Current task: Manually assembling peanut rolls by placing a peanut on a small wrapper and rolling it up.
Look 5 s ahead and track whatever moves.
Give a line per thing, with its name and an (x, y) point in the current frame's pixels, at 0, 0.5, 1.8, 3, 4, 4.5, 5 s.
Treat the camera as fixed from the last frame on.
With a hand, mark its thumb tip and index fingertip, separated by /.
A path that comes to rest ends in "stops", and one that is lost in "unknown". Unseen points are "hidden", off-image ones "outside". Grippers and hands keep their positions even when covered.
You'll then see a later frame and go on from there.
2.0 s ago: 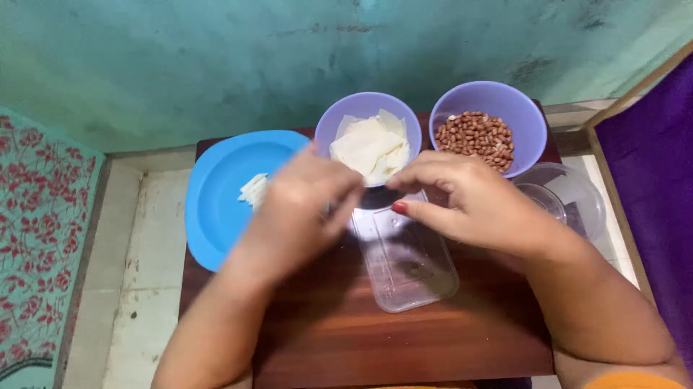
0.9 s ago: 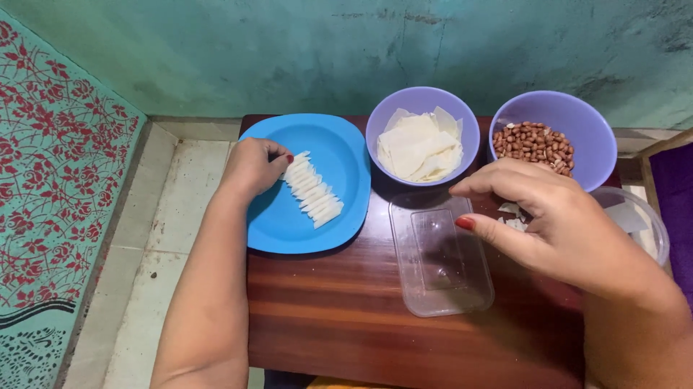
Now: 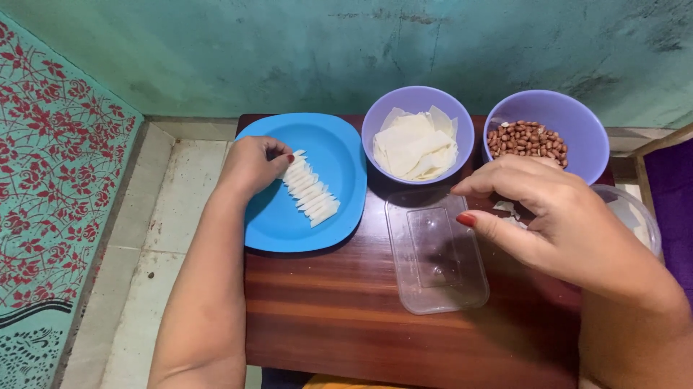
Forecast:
thin white pastry wrapper: hidden hidden (399, 146) (494, 150) (402, 198) (418, 230) (409, 224)
left hand: (290, 156)/(291, 158) (286, 154)/(290, 156) (398, 124)/(395, 128) (397, 150)/(399, 154) (392, 181)/(384, 180) (406, 221)/(416, 215) (413, 236)/(405, 211)
right hand: (463, 219)/(456, 199) (485, 214)/(475, 192) (520, 197)/(518, 172) (506, 146)/(505, 152) (447, 185)/(438, 168) (421, 237)/(421, 222) (428, 232)/(423, 228)

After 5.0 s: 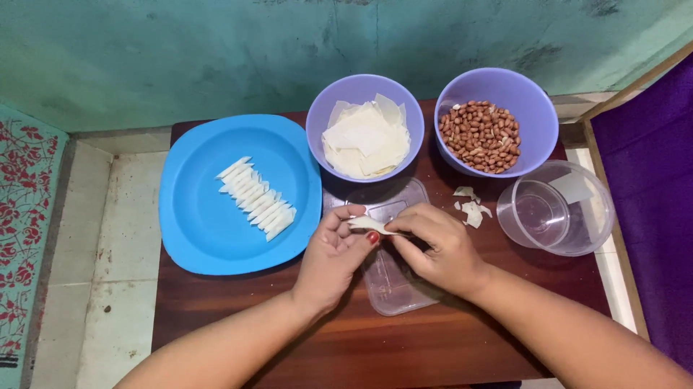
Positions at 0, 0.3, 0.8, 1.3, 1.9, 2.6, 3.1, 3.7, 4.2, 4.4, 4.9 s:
thin white pastry wrapper: (370, 225) (373, 218) (377, 222) (379, 233) (381, 244) (378, 246) (383, 249) (382, 254) (389, 240) (397, 257) (392, 247)
thin white pastry wrapper: hidden hidden hidden hidden hidden (392, 249) (422, 230) (355, 133) stops
left hand: (376, 236)/(366, 210) (375, 234)/(361, 208) (379, 238)/(366, 216) (384, 244)/(370, 216) (384, 246)/(372, 218) (370, 242)/(366, 213) (364, 247)/(367, 218) (369, 251)/(369, 219) (365, 240)/(365, 225) (360, 237)/(368, 232) (369, 250)/(382, 250)
right hand: (390, 232)/(384, 229) (377, 245)/(376, 232) (382, 249)/(386, 231) (393, 234)/(383, 228) (395, 236)/(382, 230) (394, 240)/(380, 226) (435, 227)/(404, 201) (392, 253)/(367, 207) (405, 257)/(385, 235) (423, 240)/(404, 235) (400, 241)/(399, 231)

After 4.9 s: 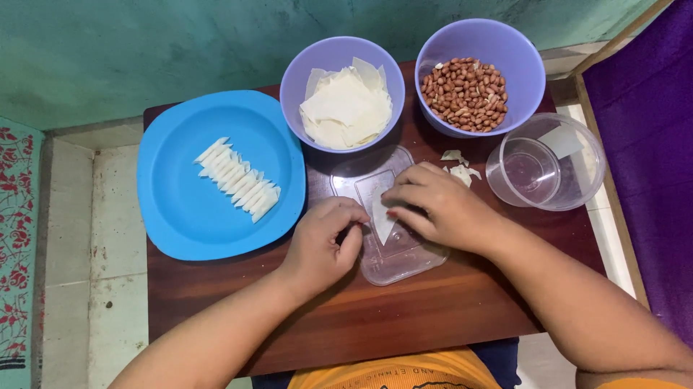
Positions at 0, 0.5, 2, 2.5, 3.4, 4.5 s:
thin white pastry wrapper: (382, 218) (383, 214) (390, 231) (390, 237) (384, 225) (377, 211)
left hand: (358, 222)/(371, 221) (374, 238)/(383, 223) (376, 236)/(382, 230) (374, 242)/(377, 238) (371, 211)/(383, 219) (376, 224)/(377, 211)
right hand: (390, 212)/(388, 202) (403, 206)/(396, 202) (402, 213)/(393, 208) (403, 212)/(388, 208) (387, 212)/(385, 222) (384, 214)/(379, 212)

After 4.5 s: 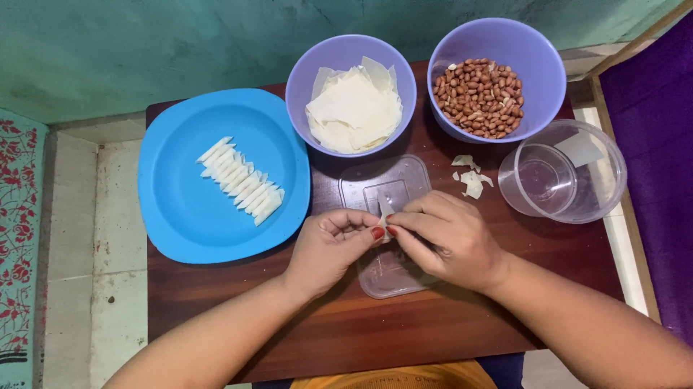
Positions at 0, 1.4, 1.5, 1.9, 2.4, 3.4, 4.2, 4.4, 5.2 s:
thin white pastry wrapper: (384, 219) (375, 224) (384, 233) (377, 238) (375, 239) (380, 244) (381, 243) (381, 242) (383, 235)

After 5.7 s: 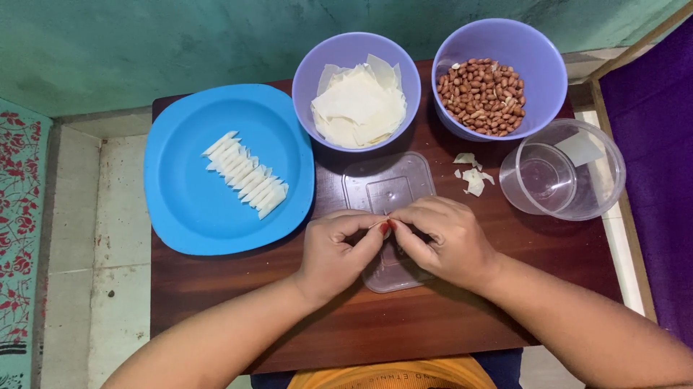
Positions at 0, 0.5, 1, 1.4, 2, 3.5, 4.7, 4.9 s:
right hand: (392, 220)/(388, 220) (391, 220)/(390, 222) (393, 218)/(390, 222) (393, 216)/(393, 221) (405, 201)/(394, 194) (394, 234)/(396, 233) stops

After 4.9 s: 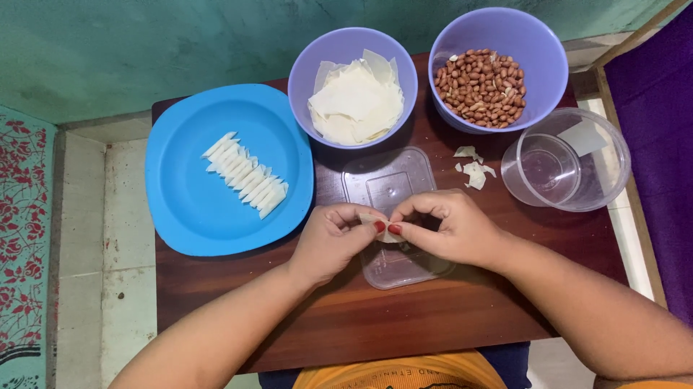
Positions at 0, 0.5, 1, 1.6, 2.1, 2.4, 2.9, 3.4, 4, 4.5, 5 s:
thin white pastry wrapper: (384, 229) (384, 231) (386, 230) (385, 230) (394, 228) (394, 233) (391, 222) (399, 216) stops
reddish-brown peanut: hidden hidden hidden hidden hidden hidden hidden hidden hidden (485, 69) (417, 213)
left hand: (382, 225)/(389, 215) (377, 227)/(388, 219) (381, 227)/(388, 213) (381, 224)/(388, 212) (389, 241)/(399, 236) (383, 247)/(376, 231) (378, 259)/(369, 233) (408, 262)/(395, 236) (405, 259)/(399, 238) (407, 257)/(401, 246) (400, 245)/(395, 242)
right hand: (393, 229)/(393, 227) (392, 231)/(391, 229) (394, 226)/(392, 224) (393, 229)/(392, 227) (417, 198)/(406, 202) (417, 217)/(410, 221) (418, 211)/(407, 209) (593, 118)/(577, 103) (485, 84)/(480, 83) (491, 73)/(486, 66) (420, 217)/(421, 214)

